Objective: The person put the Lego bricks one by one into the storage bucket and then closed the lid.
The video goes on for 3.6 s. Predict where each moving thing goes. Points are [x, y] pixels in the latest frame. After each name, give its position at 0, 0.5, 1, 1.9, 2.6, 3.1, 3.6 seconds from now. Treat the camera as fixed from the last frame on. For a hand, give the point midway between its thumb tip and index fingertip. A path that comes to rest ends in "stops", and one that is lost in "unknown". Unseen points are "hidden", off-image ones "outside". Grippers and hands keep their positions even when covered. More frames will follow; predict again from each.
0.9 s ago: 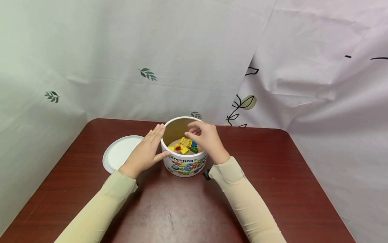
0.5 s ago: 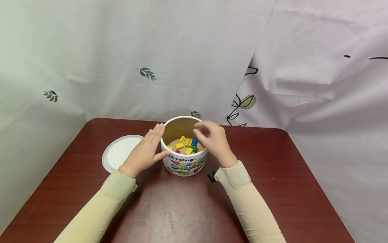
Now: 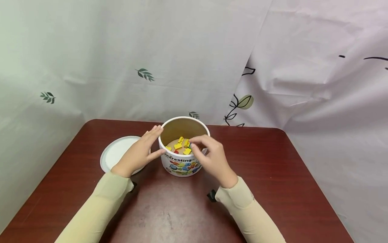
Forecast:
round white plastic lid: [124, 155] [124, 155] [124, 155] [126, 157] [117, 155] [120, 143] hidden
left hand: [160, 141] [136, 139] [103, 143] [96, 152] [86, 139] [84, 129] unknown
right hand: [187, 145] [153, 182] [142, 176] [138, 166] [131, 175] [140, 159] unknown

